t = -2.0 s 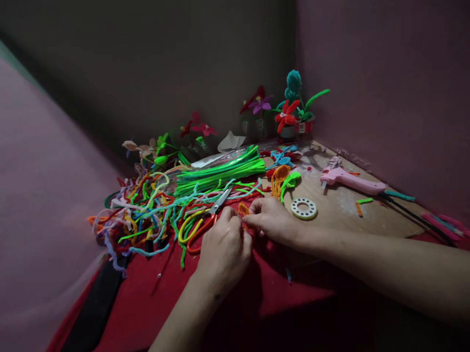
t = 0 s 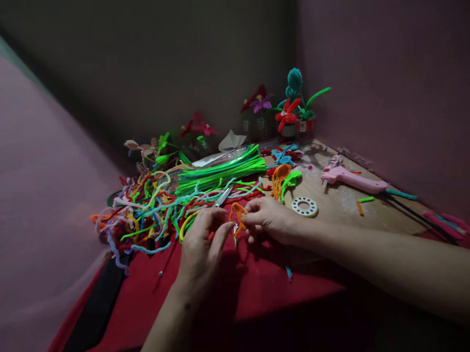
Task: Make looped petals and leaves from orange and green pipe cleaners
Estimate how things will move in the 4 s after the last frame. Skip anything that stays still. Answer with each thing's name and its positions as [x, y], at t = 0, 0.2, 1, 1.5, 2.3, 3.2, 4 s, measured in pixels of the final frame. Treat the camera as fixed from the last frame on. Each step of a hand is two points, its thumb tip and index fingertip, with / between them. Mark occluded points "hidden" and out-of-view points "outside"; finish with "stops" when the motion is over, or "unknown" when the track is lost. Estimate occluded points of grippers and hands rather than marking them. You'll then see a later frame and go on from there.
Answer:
orange pipe cleaner looped petal: [237, 215] [236, 216] [235, 224] [240, 221] [244, 217] [239, 216] [236, 204]
left hand: [231, 223]/[229, 219] [235, 230]/[230, 228] [238, 237]/[241, 240] [246, 242]/[240, 232] [244, 228]/[244, 239] [237, 225]/[236, 230] [242, 216]/[237, 218]
right hand: [242, 224]/[248, 222] [240, 222]/[248, 221] [239, 236]/[236, 237] [238, 223]/[242, 227] [243, 220]/[248, 222] [240, 207]/[246, 219] [241, 206]/[249, 210]

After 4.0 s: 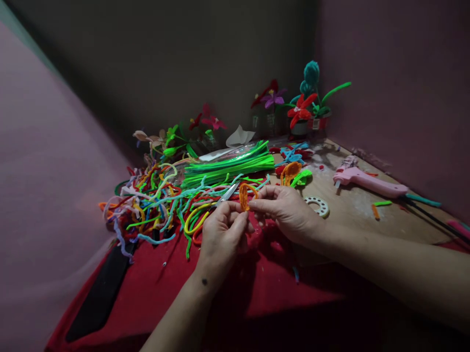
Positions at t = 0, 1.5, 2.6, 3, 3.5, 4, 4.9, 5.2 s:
orange pipe cleaner looped petal: [245, 198] [249, 204] [247, 206] [248, 207] [247, 208] [243, 206] [252, 213] [249, 213]
left hand: [251, 212]/[245, 214] [253, 220]/[251, 216] [250, 216]/[247, 214] [248, 219]/[247, 214] [247, 219]/[245, 216] [243, 215]/[242, 215] [248, 218]/[245, 227] [248, 219]/[247, 225]
right hand: [250, 201]/[258, 205] [249, 214]/[255, 219] [257, 200]/[252, 203] [256, 206]/[252, 210] [258, 203]/[256, 205] [251, 208]/[251, 208] [249, 219]/[249, 221] [247, 219]/[250, 224]

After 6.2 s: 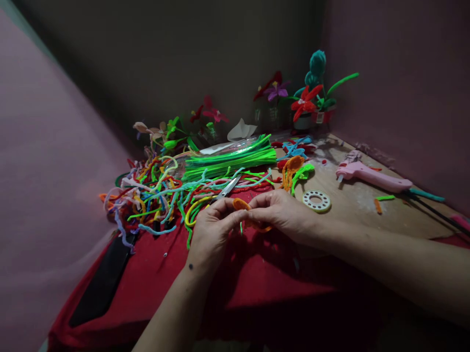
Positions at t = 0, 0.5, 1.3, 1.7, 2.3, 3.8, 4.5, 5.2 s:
orange pipe cleaner looped petal: [243, 207] [244, 205] [244, 206] [248, 209] [242, 203] [247, 219] [251, 201] [248, 205]
right hand: [247, 216]/[253, 224] [251, 213]/[250, 214] [255, 215]/[253, 219] [256, 211]/[258, 219] [246, 213]/[252, 219] [246, 227]/[252, 232] [249, 208]/[256, 215] [248, 215]/[254, 223]

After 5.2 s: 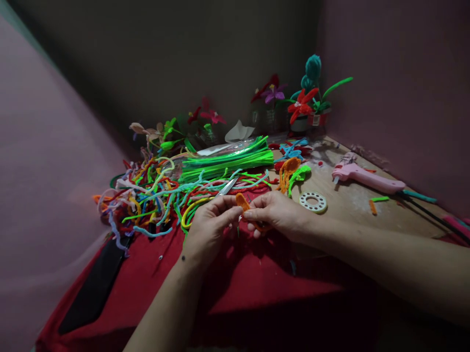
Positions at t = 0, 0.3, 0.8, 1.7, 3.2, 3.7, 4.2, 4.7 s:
orange pipe cleaner looped petal: [245, 206] [243, 208] [242, 210] [242, 209] [259, 180] [259, 183] [251, 192] [254, 190]
left hand: [242, 206]/[241, 204] [247, 210]/[243, 212] [246, 208]/[244, 214] [248, 208]/[246, 214] [264, 197]/[263, 205] [246, 193]/[246, 192] [248, 193]/[247, 194] [252, 200]/[256, 201]
right hand: [244, 217]/[250, 225] [244, 221]/[251, 230] [246, 223]/[252, 231] [250, 228]/[250, 230] [253, 186]/[257, 194] [254, 181]/[255, 187] [248, 196]/[251, 202] [252, 195]/[257, 202]

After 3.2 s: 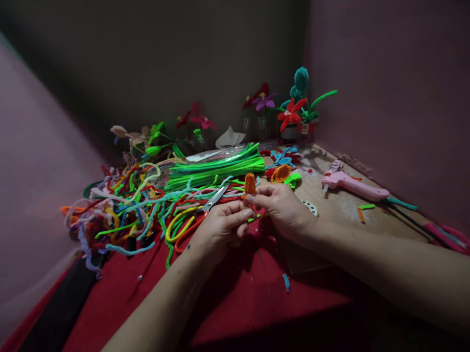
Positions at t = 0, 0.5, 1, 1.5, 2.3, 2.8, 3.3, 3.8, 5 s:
orange pipe cleaner looped petal: [250, 190] [250, 193] [242, 203] [245, 200] [240, 203] [238, 211] stops
left hand: [255, 208]/[254, 217] [236, 204]/[237, 202] [239, 204]/[237, 205] [243, 211]/[247, 212] [242, 209]/[241, 205] [242, 216]/[240, 213] [240, 214]/[238, 213] [239, 209]/[238, 213] [242, 211]/[244, 212]
right hand: [244, 196]/[249, 205] [245, 191]/[246, 198] [239, 208]/[242, 214] [242, 206]/[248, 213] [237, 208]/[239, 219] [241, 217]/[244, 229] [242, 222]/[240, 230] [235, 217]/[241, 230] [241, 226]/[243, 233]

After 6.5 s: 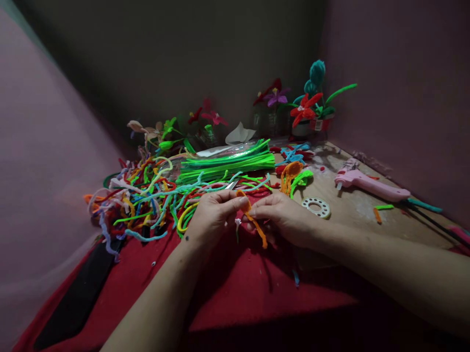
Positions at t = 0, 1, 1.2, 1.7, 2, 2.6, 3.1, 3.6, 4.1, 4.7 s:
orange pipe cleaner looped petal: [247, 209] [254, 197] [254, 197] [255, 196] [258, 191] [257, 193] [257, 189] [258, 190] [257, 192] [254, 199]
left hand: [251, 200]/[245, 208] [252, 206]/[258, 213] [253, 206]/[257, 214] [251, 211]/[251, 214] [253, 209]/[253, 210] [256, 202]/[257, 213] [259, 205]/[255, 218] [262, 219]/[258, 207] [259, 206]/[253, 210] [256, 207]/[255, 216]
right hand: [250, 217]/[252, 228] [251, 200]/[259, 204] [253, 201]/[263, 205] [254, 202]/[259, 210] [254, 200]/[262, 205] [254, 198]/[263, 203] [254, 197]/[266, 202] [257, 192]/[263, 199] [256, 186]/[254, 195] [253, 194]/[253, 203]

